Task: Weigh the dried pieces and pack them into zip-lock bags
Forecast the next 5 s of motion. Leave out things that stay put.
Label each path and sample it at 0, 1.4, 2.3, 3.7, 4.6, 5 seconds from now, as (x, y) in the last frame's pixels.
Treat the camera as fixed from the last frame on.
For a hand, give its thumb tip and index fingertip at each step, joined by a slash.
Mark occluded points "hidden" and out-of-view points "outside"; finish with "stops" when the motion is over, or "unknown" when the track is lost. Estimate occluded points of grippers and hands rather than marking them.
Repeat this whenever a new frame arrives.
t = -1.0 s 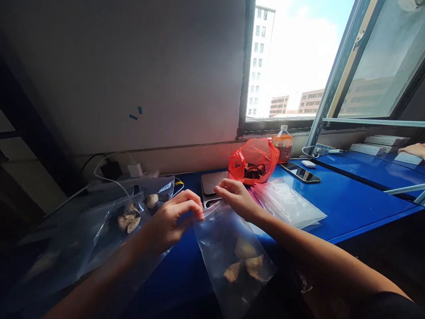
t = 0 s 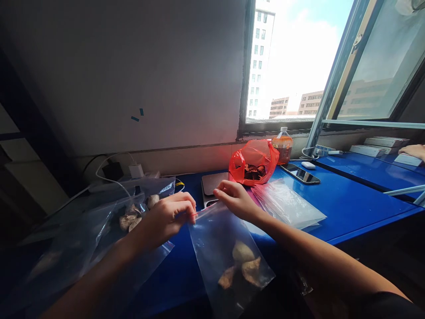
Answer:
clear zip-lock bag: (230, 257) (205, 208) hidden (236, 160) (228, 224) (226, 218)
left hand: (192, 210)/(192, 225) (183, 214)/(192, 219) (195, 221)/(201, 236) (211, 160)/(210, 166) (218, 188)/(217, 192) (208, 183)/(205, 188)
right hand: (212, 191)/(219, 199) (251, 237)/(232, 227) unknown

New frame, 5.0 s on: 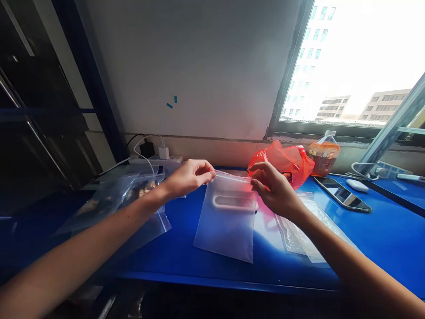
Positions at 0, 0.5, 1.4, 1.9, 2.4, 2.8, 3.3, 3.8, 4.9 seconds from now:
clear zip-lock bag: (227, 216) (247, 254) (214, 213) (347, 234) (327, 231) stops
clear zip-lock bag: (133, 230) (133, 230) (133, 230) (120, 241) (177, 234) (178, 244) (168, 246) (183, 247) (177, 239)
left hand: (218, 176)/(215, 180) (235, 198)/(233, 203) (190, 179)/(188, 178) (149, 229)/(162, 213) (203, 229)/(210, 214) (211, 218)/(217, 216) (200, 222)/(205, 224) (213, 214)/(212, 222) (206, 206)/(205, 214)
right hand: (253, 183)/(251, 173) (241, 200)/(232, 187) (267, 184)/(264, 173) (335, 202)/(339, 196) (228, 209)/(225, 198) (220, 221)/(217, 216) (218, 216)/(215, 212) (219, 212)/(218, 220) (211, 207)/(208, 196)

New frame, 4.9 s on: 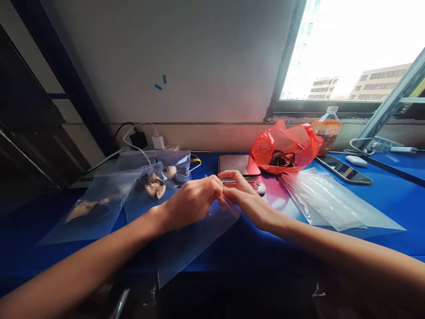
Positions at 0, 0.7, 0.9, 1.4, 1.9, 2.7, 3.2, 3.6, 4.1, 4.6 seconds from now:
clear zip-lock bag: (193, 230) (196, 235) (192, 229) (188, 234) (183, 236) (211, 255) (243, 245) (187, 172) (186, 128) (222, 151)
dark dried pieces: hidden hidden hidden (176, 225) (177, 225) (200, 244) (233, 249) (192, 201) (214, 160) (238, 176)
left hand: (216, 194)/(217, 202) (216, 199)/(221, 199) (210, 191)/(215, 192) (210, 194)/(216, 197) (206, 195)/(205, 191) (201, 201)/(199, 200) (201, 201)/(200, 202) (153, 143)/(151, 141) (150, 141)/(140, 134) (182, 163)/(185, 163)
right hand: (222, 195)/(217, 184) (227, 198)/(226, 195) (221, 198)/(220, 201) (224, 208)/(225, 205) (220, 207)/(226, 207) (226, 192)/(238, 197) (238, 176)/(243, 179) (230, 203)/(216, 202) (232, 201)/(205, 191) (236, 185)/(234, 161)

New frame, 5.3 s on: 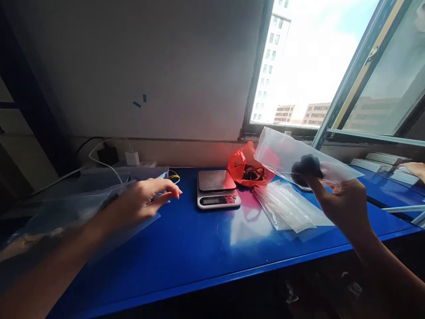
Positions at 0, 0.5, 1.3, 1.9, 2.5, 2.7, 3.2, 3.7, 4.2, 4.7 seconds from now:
clear zip-lock bag: (302, 161) (256, 149) (266, 120) (190, 225) (188, 250) (185, 259) (193, 283) (192, 254) (163, 214) (193, 280)
dark dried pieces: (307, 170) (257, 158) hidden hidden hidden hidden hidden hidden hidden hidden
left hand: (174, 200)/(178, 200) (177, 205)/(181, 204) (185, 209)/(191, 204) (178, 195)/(178, 206) (185, 196)/(186, 205) (184, 200)/(185, 209) (195, 216)/(194, 222) (187, 201)/(188, 205) (144, 169)/(145, 173) (193, 208)/(195, 213)
right hand: (305, 178)/(307, 172) (261, 144)/(265, 143) (291, 107)/(282, 115) (225, 170)/(215, 174) (214, 198)/(204, 193) (208, 209)/(198, 198) (204, 216)/(196, 206) (206, 205)/(209, 193) (233, 182)/(235, 174) (203, 212)/(198, 196)

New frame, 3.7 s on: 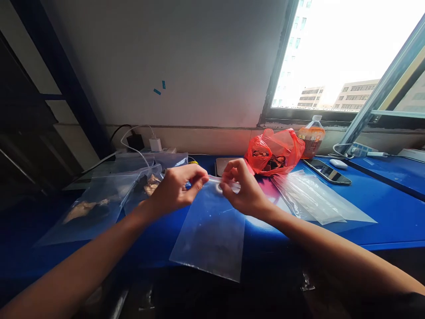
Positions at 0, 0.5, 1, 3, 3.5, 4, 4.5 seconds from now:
clear zip-lock bag: (211, 229) (190, 190) (215, 251) (325, 197) stops
zip-lock bag of brown dried slices: (86, 209) (86, 209) (86, 209) (95, 208) (197, 185) (216, 173) (221, 188)
left hand: (207, 181)/(207, 185) (167, 148)/(168, 152) (212, 188)/(214, 193) (101, 212)/(87, 194) (182, 190)/(185, 165) (215, 178)/(225, 163) (222, 188)/(230, 175)
right hand: (224, 187)/(227, 175) (252, 166)/(255, 157) (221, 193)/(217, 176) (325, 155)/(316, 164) (245, 159)/(247, 160) (223, 175)/(223, 168) (227, 171)/(228, 185)

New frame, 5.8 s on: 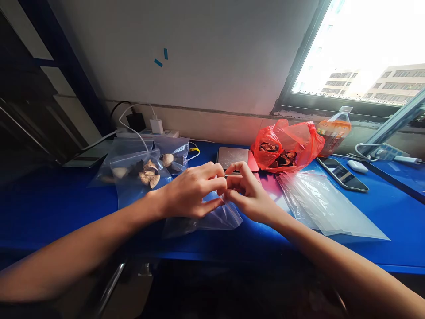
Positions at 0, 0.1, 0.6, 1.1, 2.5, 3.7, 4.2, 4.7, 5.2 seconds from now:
zip-lock bag of brown dried slices: (206, 213) (206, 213) (205, 215) (205, 216) (202, 216) (196, 222) (202, 223) (199, 223) (197, 221)
left hand: (224, 198)/(220, 198) (224, 198)/(218, 198) (224, 195)/(220, 196) (224, 193)/(221, 196) (223, 188)/(220, 193) (224, 190)/(223, 191) (223, 184)/(225, 187) (222, 190)/(230, 193) (220, 184)/(221, 185)
right hand: (225, 195)/(228, 179) (226, 194)/(228, 178) (227, 192)/(227, 175) (224, 194)/(224, 177) (222, 185)/(232, 198) (223, 182)/(232, 203) (226, 179)/(233, 200) (225, 190)/(242, 202) (227, 184)/(230, 186)

